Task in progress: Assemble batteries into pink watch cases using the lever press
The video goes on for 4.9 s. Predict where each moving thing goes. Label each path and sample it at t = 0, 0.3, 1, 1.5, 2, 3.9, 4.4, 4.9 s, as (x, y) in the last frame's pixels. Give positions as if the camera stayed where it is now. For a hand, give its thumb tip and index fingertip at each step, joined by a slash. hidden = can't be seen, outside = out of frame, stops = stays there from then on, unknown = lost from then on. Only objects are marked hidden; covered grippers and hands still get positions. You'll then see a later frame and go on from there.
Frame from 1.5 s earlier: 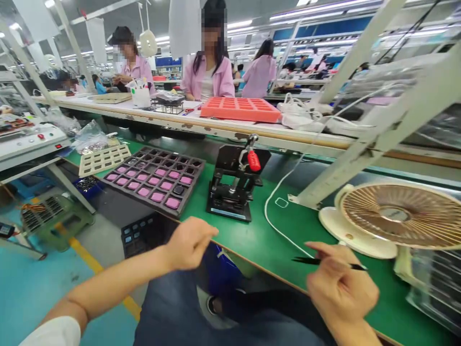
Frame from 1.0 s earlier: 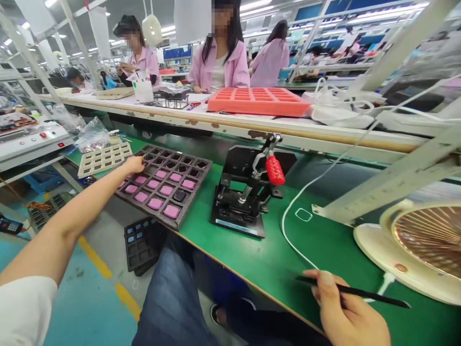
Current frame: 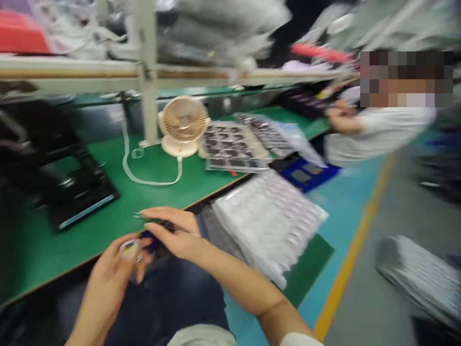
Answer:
black tweezers: (164, 224) (151, 250) (157, 256) (158, 254) (158, 259) (264, 158) hidden hidden
pink watch case with battery: (130, 250) (123, 252) (123, 248) (123, 250) (123, 253) hidden hidden (148, 267)
left hand: (142, 242)/(142, 234) (134, 241)/(139, 235) (134, 243)/(139, 235) (135, 244)/(137, 237) (133, 247)/(140, 235) unknown
right hand: (145, 226)/(141, 219) (138, 252)/(130, 248) (140, 254)/(126, 252) (137, 256)/(124, 255) (141, 259)/(128, 257) (252, 159)/(251, 163) (214, 159)/(220, 153) (216, 158)/(218, 153)

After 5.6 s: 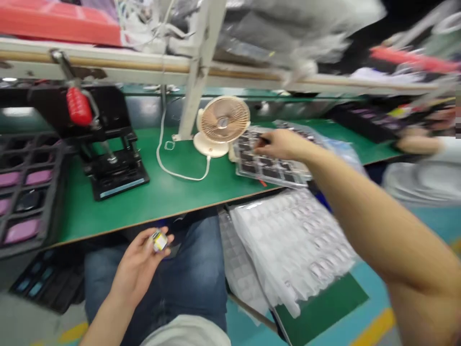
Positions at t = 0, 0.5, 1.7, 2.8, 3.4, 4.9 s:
black tweezers: (264, 141) (170, 233) (170, 238) (313, 221) (321, 223) (185, 267)
pink watch case with battery: (159, 241) (136, 235) (136, 239) hidden (210, 262) (164, 249)
left hand: (153, 240)/(155, 233) (127, 240)/(124, 226) (132, 248)/(125, 236) unknown
right hand: (244, 153)/(252, 156) (143, 246)/(146, 247) (142, 246)/(146, 249) (304, 220)/(309, 221) (295, 217)/(296, 221) (171, 259)/(168, 249)

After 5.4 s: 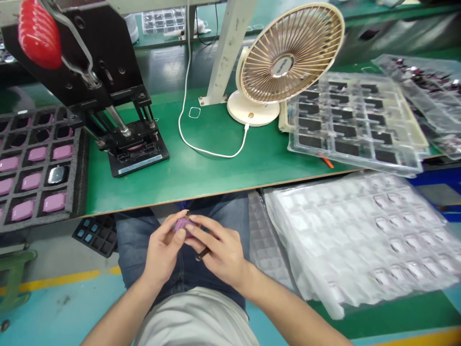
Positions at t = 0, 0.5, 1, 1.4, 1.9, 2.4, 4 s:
black tweezers: (202, 254) (199, 247) (196, 241) (168, 210) (131, 170) hidden hidden
press lever with red handle: (40, 35) (40, 35) (40, 35) (78, 65) outside stops
pink watch case with battery: (183, 227) (183, 227) (171, 235) (137, 171) (105, 186) (113, 162) hidden
pink watch back cover: (184, 225) (183, 224) (171, 234) (137, 171) (105, 186) (113, 162) hidden
assembled pink watch: hidden hidden hidden hidden (106, 150) (141, 149) hidden
left hand: (183, 231)/(182, 212) (180, 227)/(177, 215) (160, 234)/(168, 228) (137, 173)/(141, 166) (104, 187)/(109, 177) (108, 169)/(114, 156) (145, 161)/(133, 143)
right hand: (194, 238)/(190, 225) (187, 233)/(192, 238) (172, 221)/(183, 245) (39, 91)/outside (109, 145)/(116, 146) (143, 152)/(134, 141) unknown

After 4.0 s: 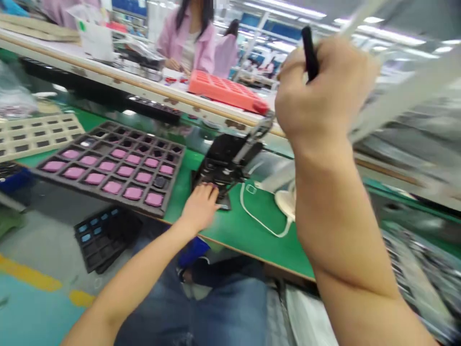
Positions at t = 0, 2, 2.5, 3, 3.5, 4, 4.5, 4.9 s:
black tweezers: (310, 55) hidden hidden (229, 264) (253, 290) (257, 297) stops
pink watch case with battery: hidden hidden (126, 179) (214, 263) (220, 264) (222, 266) stops
left hand: (221, 207)/(220, 190) (101, 136)/(95, 132) (123, 165)/(132, 171) (229, 265)/(226, 259) (229, 262)/(225, 253) (233, 265)/(227, 255) (228, 265)/(223, 254) (230, 266)/(229, 258)

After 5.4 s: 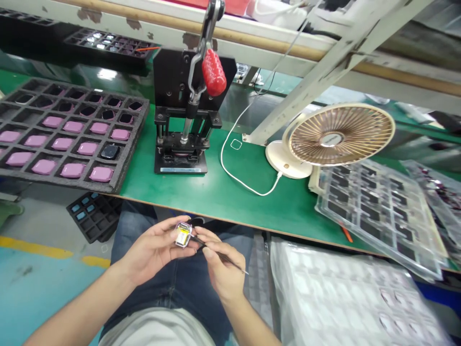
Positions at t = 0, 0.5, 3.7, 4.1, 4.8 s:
black tweezers: (223, 257) (224, 252) outside (241, 250) (215, 272)
pink watch case with battery: (184, 235) (174, 239) (202, 240) (193, 231) (183, 233)
white square ring liner: hidden (193, 244) (252, 147) stops
left hand: (179, 232)/(188, 218) (169, 242)/(176, 222) (198, 234)/(202, 226) (188, 226)/(191, 220) (184, 231)/(184, 223)
right hand: (205, 249)/(208, 245) (215, 252)/(217, 247) (452, 154)/(421, 178) (217, 236)/(211, 228) (194, 246)/(192, 240)

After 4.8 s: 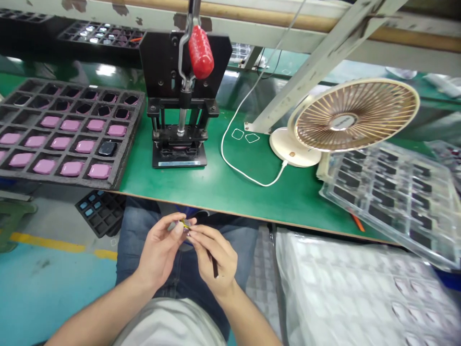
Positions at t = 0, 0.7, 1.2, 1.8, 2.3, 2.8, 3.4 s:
black tweezers: (214, 264) hidden hidden hidden (252, 265) (242, 293) (233, 293)
pink watch case with battery: (182, 227) (183, 230) (203, 246) (223, 267) (220, 263) (203, 252) (201, 252)
pink watch back cover: hidden hidden hidden outside (224, 252) (213, 256) (206, 253)
left hand: (182, 225)/(183, 217) (181, 236)/(179, 222) (200, 241)/(201, 232) (228, 264)/(223, 249) (221, 260)/(227, 252) (203, 262)/(206, 238) (200, 263)/(204, 238)
right hand: (193, 239)/(190, 234) (185, 238)/(191, 229) (319, 291)/(315, 290) outside (231, 255)/(225, 257) (217, 270)/(216, 261) (209, 268)/(207, 257)

